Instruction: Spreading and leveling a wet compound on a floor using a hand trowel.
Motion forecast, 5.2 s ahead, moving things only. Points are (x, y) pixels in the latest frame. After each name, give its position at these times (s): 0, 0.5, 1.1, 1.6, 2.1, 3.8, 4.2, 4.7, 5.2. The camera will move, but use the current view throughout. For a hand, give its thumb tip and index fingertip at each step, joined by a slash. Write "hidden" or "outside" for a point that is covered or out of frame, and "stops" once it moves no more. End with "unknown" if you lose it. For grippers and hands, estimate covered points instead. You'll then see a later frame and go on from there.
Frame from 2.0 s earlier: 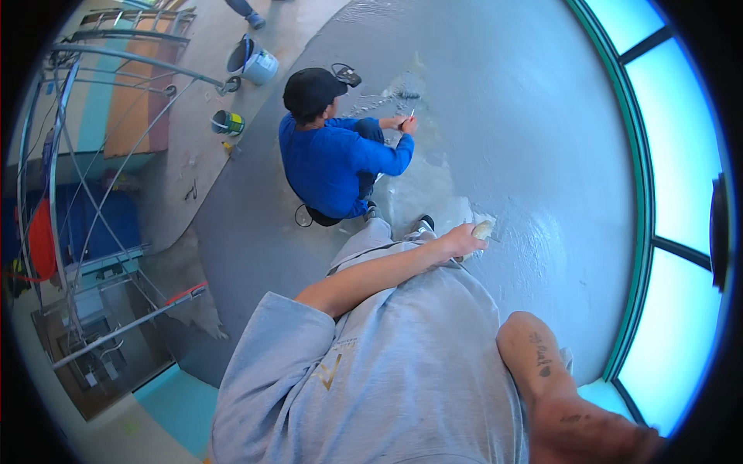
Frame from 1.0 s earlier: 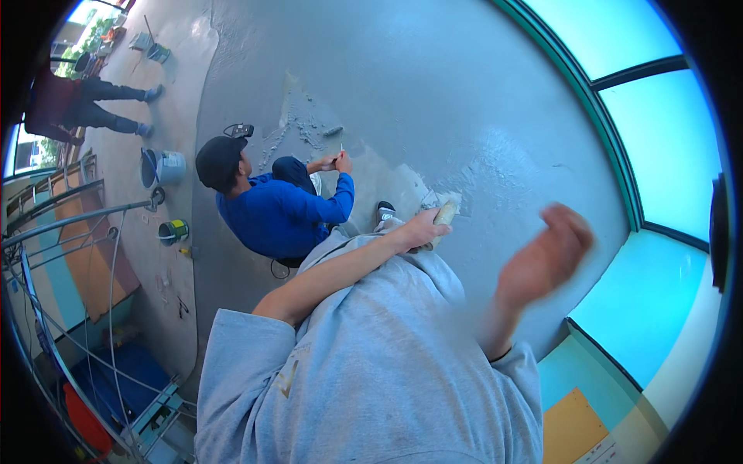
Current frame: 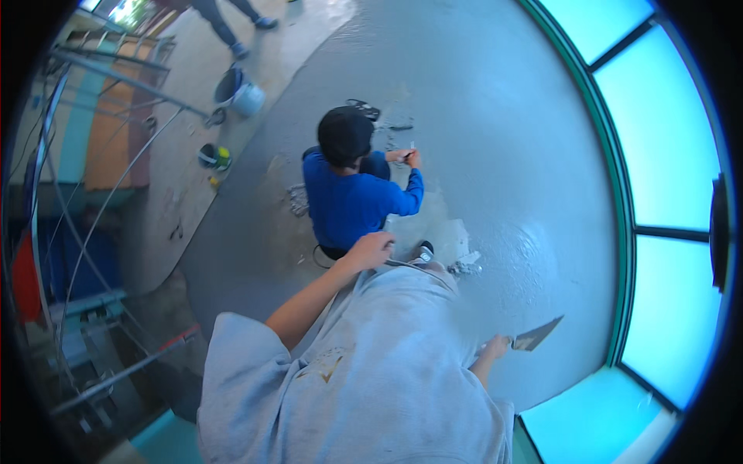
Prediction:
pointed metal hand trowel with wooden handle: (527, 340) (533, 318) (519, 307) (498, 335) (496, 329) (517, 310) (510, 312) (506, 313) (501, 318)
left hand: (391, 249)/(393, 243) (359, 312)/(355, 288) (346, 318)/(337, 299) (347, 276)/(349, 260) (417, 230)/(418, 215) (350, 252)/(350, 252) (344, 252)/(342, 247) (353, 248)/(352, 245) (369, 239)/(367, 233)
right hand: (498, 335)/(496, 339) (505, 316)/(502, 320) (486, 311)/(485, 312) (472, 331)/(468, 337) (471, 322)/(471, 325) (484, 311)/(490, 306) (488, 306)/(487, 311) (483, 306)/(484, 311) (480, 309)/(481, 314)

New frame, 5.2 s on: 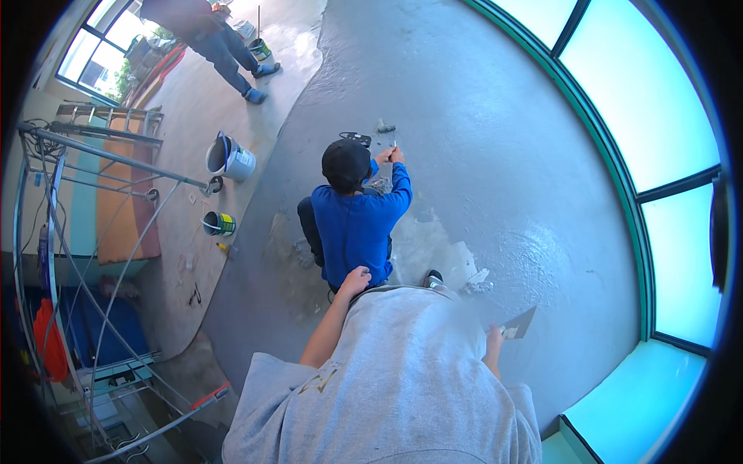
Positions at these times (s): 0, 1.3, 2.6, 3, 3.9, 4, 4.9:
left hand: (371, 276)/(368, 270) (383, 270)/(382, 265) stops

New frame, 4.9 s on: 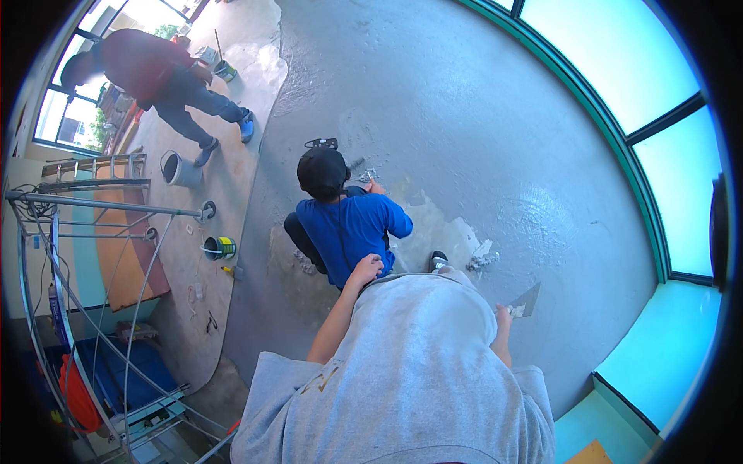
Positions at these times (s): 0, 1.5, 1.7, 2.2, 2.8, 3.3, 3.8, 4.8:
pointed metal hand trowel with wooden handle: (520, 306) (518, 308) (518, 307) (518, 308) (518, 310) (534, 303) (531, 295) (522, 292)
left hand: (381, 263)/(381, 259) (381, 263)/(381, 258) (382, 263)/(381, 258) (381, 262)/(381, 259) (383, 265)/(383, 261) (368, 282)/(366, 275) (370, 296)/(369, 292) (394, 300)/(395, 298)

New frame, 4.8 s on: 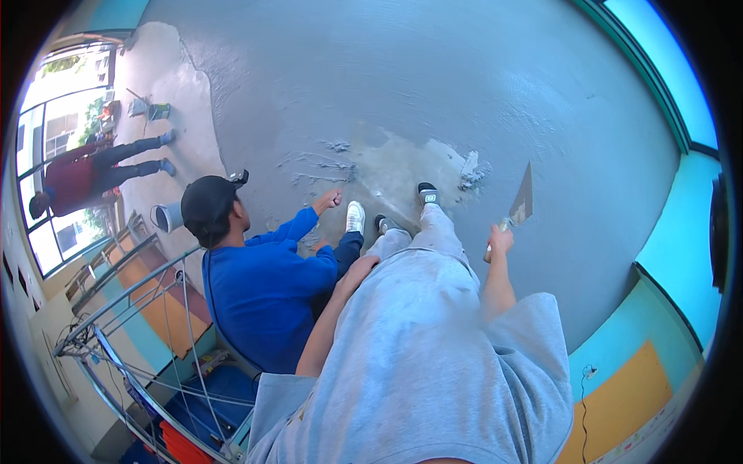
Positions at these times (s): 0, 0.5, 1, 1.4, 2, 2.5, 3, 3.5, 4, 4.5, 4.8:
pointed metal hand trowel with wooden handle: (519, 208) (509, 195) (505, 194) (506, 194) (504, 190) (506, 188) (506, 189) (507, 189) (509, 185) (511, 141) (501, 125)
left hand: (375, 269)/(377, 264) (380, 272)/(381, 268) (385, 277)/(386, 275) (387, 278)/(388, 277) (390, 278)/(390, 277) (392, 280)/(392, 279) (391, 275)/(392, 276) (390, 275)/(390, 275) (394, 281)/(393, 277) (402, 287)/(402, 286) (406, 291)/(405, 290)
right hand: (494, 227)/(498, 231) (489, 220)/(491, 227) (488, 218)/(492, 224) (489, 218)/(493, 222) (487, 216)/(492, 221) (490, 214)/(494, 221) (490, 215)/(494, 219) (491, 214)/(494, 219) (492, 211)/(496, 215) (497, 176)/(504, 177) (486, 157)/(494, 153)

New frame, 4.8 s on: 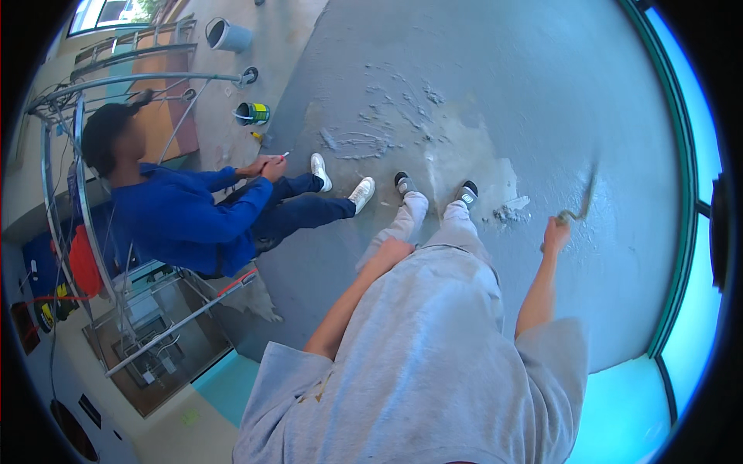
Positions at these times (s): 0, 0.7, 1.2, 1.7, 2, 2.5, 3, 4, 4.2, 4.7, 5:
pointed metal hand trowel with wooden handle: (580, 209) (577, 252) (505, 313) (456, 295) (482, 252) (505, 211) (487, 235) (483, 219) (477, 218) (479, 183) (452, 161)
left hand: (410, 260)/(407, 257) (374, 235)/(375, 233) (343, 211)/(343, 207) (351, 228)/(353, 224) (417, 222)/(421, 221) (426, 198)/(436, 199) (421, 207)/(432, 213) (432, 179)/(443, 181) (429, 185)/(439, 185) (431, 192)/(435, 189) (436, 180)/(438, 176)
right hand: (552, 217)/(557, 220) (536, 244)/(538, 249) (470, 294)/(470, 299) (433, 280)/(435, 286) (458, 249)/(461, 255) (485, 212)/(490, 218) (470, 220)/(473, 227) (461, 219)/(466, 225) (465, 222)/(465, 229) (468, 184)/(468, 191) (441, 172)/(446, 177)

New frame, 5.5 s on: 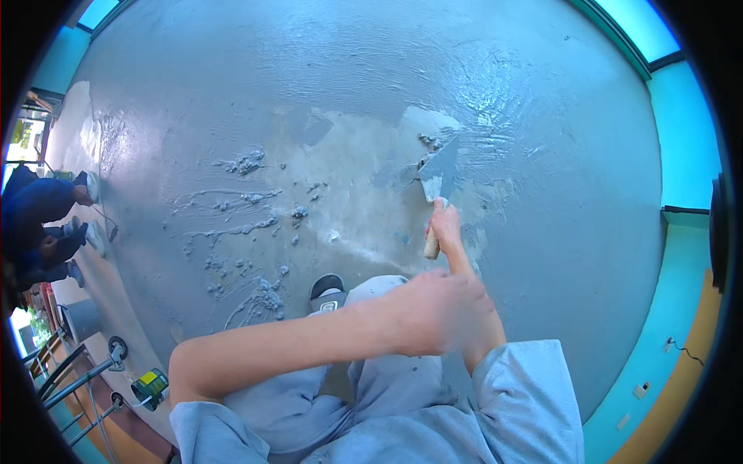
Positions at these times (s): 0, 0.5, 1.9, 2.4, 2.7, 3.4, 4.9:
pointed metal hand trowel with wooden handle: (435, 182) (391, 183) (413, 199) (426, 148) (443, 194) (403, 156) (395, 183)
left hand: (462, 314)/(475, 297) (386, 251)/(381, 241) (367, 277)/(379, 244) (366, 278)/(380, 242) (363, 265)/(380, 243) (358, 270)/(378, 242) (353, 288)/(371, 258)
right hand: (437, 199)/(435, 212) (399, 205)/(414, 204) (429, 239)/(440, 221) (434, 177)/(444, 163) (451, 223)/(465, 213) (410, 175)/(410, 185) (412, 218)/(421, 206)

